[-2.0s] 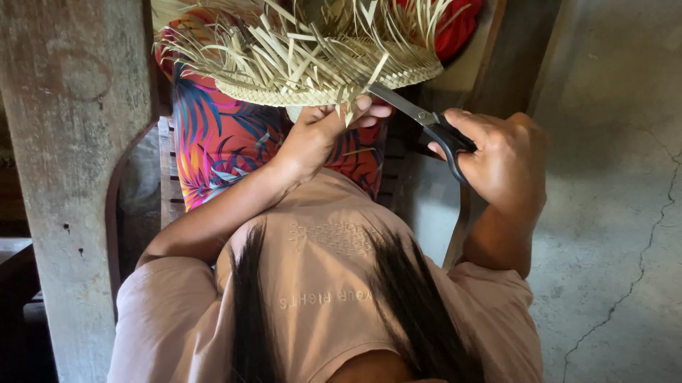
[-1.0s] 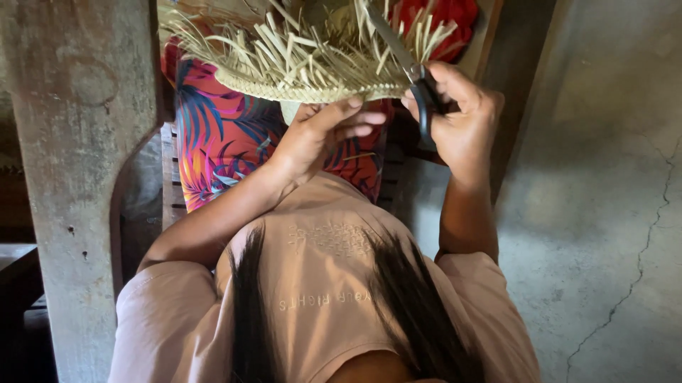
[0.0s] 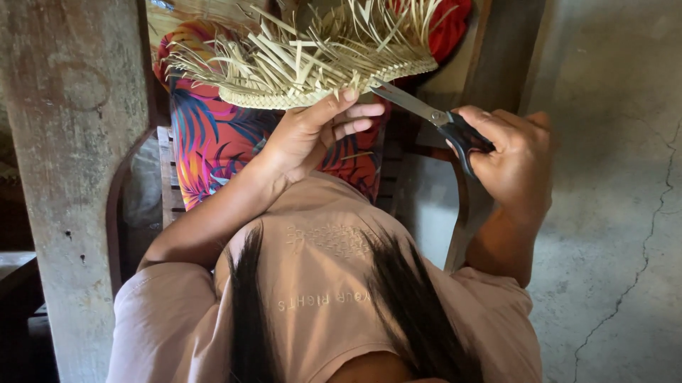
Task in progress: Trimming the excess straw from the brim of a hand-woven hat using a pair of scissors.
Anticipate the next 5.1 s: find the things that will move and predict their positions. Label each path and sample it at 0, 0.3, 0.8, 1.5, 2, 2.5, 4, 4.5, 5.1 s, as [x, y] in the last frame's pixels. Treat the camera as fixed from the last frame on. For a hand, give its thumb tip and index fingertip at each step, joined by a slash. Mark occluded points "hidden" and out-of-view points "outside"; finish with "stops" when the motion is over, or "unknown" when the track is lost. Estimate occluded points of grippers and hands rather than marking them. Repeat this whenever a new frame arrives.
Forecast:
black-handled scissors: [441, 119] [437, 117] [435, 117] [429, 117] [433, 106] [437, 106] [434, 111] [432, 112] [429, 108]
left hand: [347, 98]/[357, 101] [350, 94]/[369, 102] [346, 99]/[363, 107] [350, 100]/[367, 107] [347, 88]/[355, 102] [347, 80]/[338, 97] [354, 89]/[351, 97] [355, 93]/[352, 101] [350, 89]/[346, 97]
right hand: [478, 131]/[460, 114] [465, 131]/[454, 112] [455, 135]/[447, 113] [465, 132]/[442, 116] [447, 128]/[449, 102] [443, 124]/[450, 103] [436, 132]/[454, 104] [442, 126]/[452, 103] [434, 123]/[447, 101]

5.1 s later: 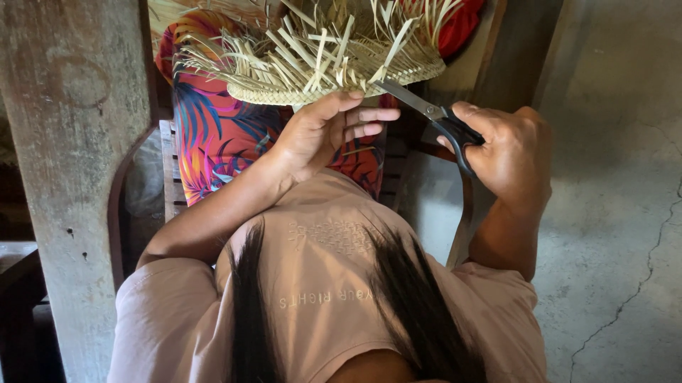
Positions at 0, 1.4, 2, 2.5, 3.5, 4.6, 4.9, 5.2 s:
woven straw hat: [322, 59] [322, 59] [324, 64] [303, 73] [298, 72] [324, 68] [307, 68] [296, 89]
black-handled scissors: [438, 114] [450, 109] [478, 79] [373, 42] [379, 36] [449, 72] [395, 114] [388, 138]
left hand: [357, 95]/[353, 103] [355, 96]/[344, 108] [350, 110]/[342, 124] [338, 119]/[365, 116] [340, 130]/[375, 126] [312, 128]/[325, 128] [313, 120]/[319, 98] [303, 138]/[305, 134]
right hand: [443, 129]/[457, 108] [446, 145]/[466, 108] [458, 117]/[489, 86] [367, 101]/[365, 51] [380, 89]/[382, 38] [405, 133]/[429, 61] [386, 113]/[390, 87] [365, 134]/[381, 111]

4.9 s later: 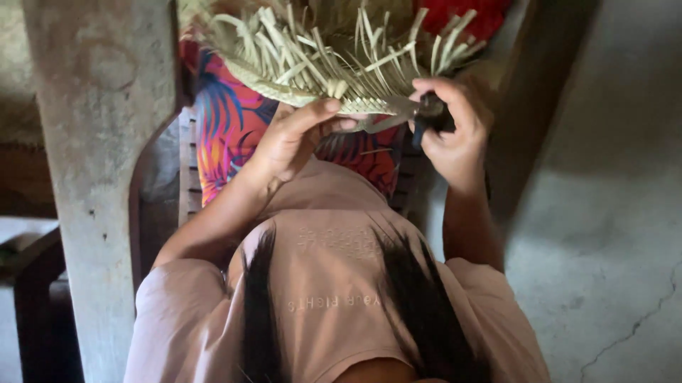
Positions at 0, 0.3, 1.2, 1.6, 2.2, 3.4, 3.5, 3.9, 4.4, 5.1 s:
woven straw hat: [330, 59] [318, 80] [312, 79] [332, 77] [345, 58] [340, 58] [340, 58] [338, 61] [340, 61] [344, 65]
black-handled scissors: [418, 110] [409, 134] [391, 134] [455, 116] [453, 145] [454, 146] [453, 146] [449, 140] stops
left hand: [332, 112]/[339, 90] [322, 130]/[323, 126] [331, 136]/[328, 124] [339, 118]/[350, 127] [369, 106]/[378, 121] [362, 112]/[376, 113] [361, 114]/[374, 114] [366, 116]/[380, 119] [362, 119]/[369, 123] [373, 123]/[388, 120]
right hand: [407, 109]/[415, 81] [385, 129]/[404, 106] [375, 140]/[393, 114] [419, 140]/[453, 98] [460, 170]/[470, 144] [447, 176]/[473, 147] [448, 178]/[472, 147] [447, 173]/[460, 138] [455, 177]/[457, 140] [452, 181]/[453, 137]

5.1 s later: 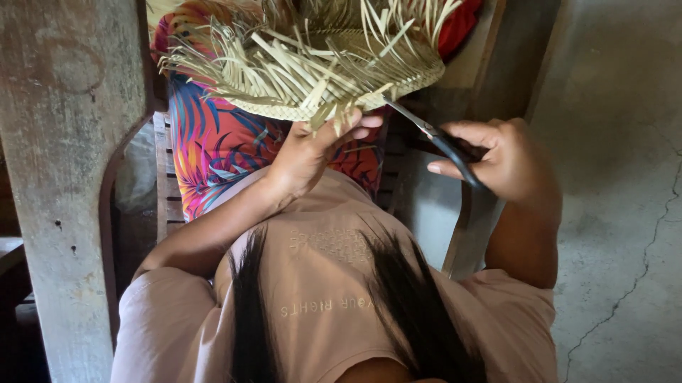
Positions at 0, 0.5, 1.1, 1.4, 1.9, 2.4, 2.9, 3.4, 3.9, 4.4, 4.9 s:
woven straw hat: [320, 62] [320, 66] [315, 66] [314, 65] [315, 67] [318, 61] [321, 59] [321, 58] [322, 58] [323, 56] [335, 59]
black-handled scissors: [429, 131] [428, 135] [425, 132] [425, 132] [427, 134] [439, 118] [437, 128] [436, 120] [442, 121] [449, 128] [441, 127]
left hand: [352, 119]/[366, 116] [360, 115]/[371, 118] [354, 110]/[361, 140] [356, 111]/[359, 142] [354, 114]/[365, 131] [349, 110]/[365, 122] [343, 109]/[356, 111] [347, 103]/[368, 125] [347, 102]/[366, 127] [351, 100]/[347, 118] [359, 105]/[359, 120]
right hand: [433, 174]/[432, 131] [432, 160]/[442, 132] [432, 151]/[438, 129] [433, 148]/[437, 129] [435, 148]/[440, 129] [427, 153]/[436, 128] [437, 162]/[453, 120] [442, 149]/[444, 117] [445, 149]/[454, 119] [452, 160]/[461, 131] [441, 165]/[457, 126]

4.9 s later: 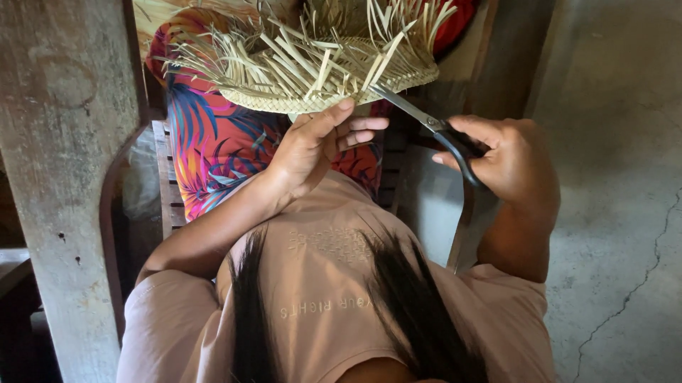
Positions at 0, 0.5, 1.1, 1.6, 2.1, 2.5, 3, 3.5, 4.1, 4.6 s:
woven straw hat: [320, 62] [318, 60] [316, 61] [314, 60] [319, 53] [312, 36] [321, 17] [320, 27] [326, 30] [326, 33]
black-handled scissors: [435, 124] [429, 123] [428, 124] [423, 114] [438, 108] [432, 96] [436, 85] [434, 90] [446, 98] [445, 102]
left hand: [348, 106]/[347, 121] [344, 106]/[363, 105] [347, 104]/[369, 122] [349, 100]/[365, 127] [358, 91]/[378, 114] [350, 76]/[373, 93] [362, 55]/[386, 71] [353, 69]/[375, 82] [356, 72]/[380, 82] [358, 75]/[369, 104]
right hand: [436, 162]/[451, 122] [431, 159]/[448, 118] [420, 163]/[423, 130] [425, 157]/[422, 127] [436, 145]/[437, 117] [430, 139]/[427, 105] [435, 120]/[444, 82] [431, 132]/[432, 94] [442, 132]/[454, 91] [442, 131]/[454, 98]

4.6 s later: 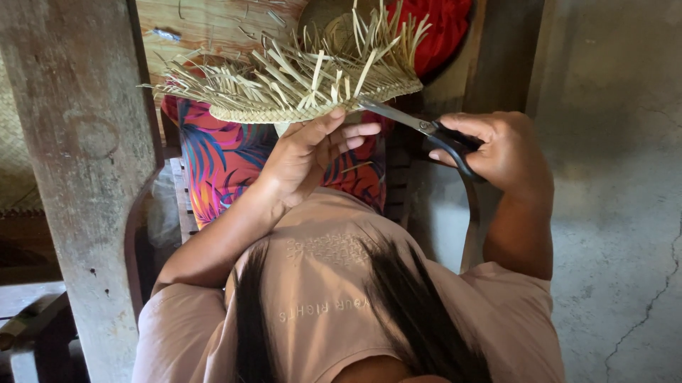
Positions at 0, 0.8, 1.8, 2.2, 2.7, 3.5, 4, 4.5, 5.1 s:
woven straw hat: [307, 83] [308, 84] [308, 89] [312, 89] [310, 92] [309, 95] [311, 94] [305, 111] [309, 129]
black-handled scissors: [428, 128] [421, 126] [424, 122] [435, 134] [430, 130] [419, 135] [421, 136] [432, 131] [413, 186]
left hand: [339, 115]/[351, 140] [344, 121]/[355, 143] [341, 124]/[359, 142] [337, 125]/[359, 137] [333, 134]/[348, 136] [336, 139]/[351, 145] [342, 142]/[350, 147] [328, 155]/[342, 169] [317, 180]/[329, 182]
right hand: [428, 155]/[436, 124] [424, 155]/[430, 119] [420, 163]/[427, 128] [433, 164]/[438, 129] [430, 153]/[443, 128] [425, 155]/[433, 128] [426, 163]/[437, 129] [419, 161]/[431, 126] [413, 197]/[428, 180]

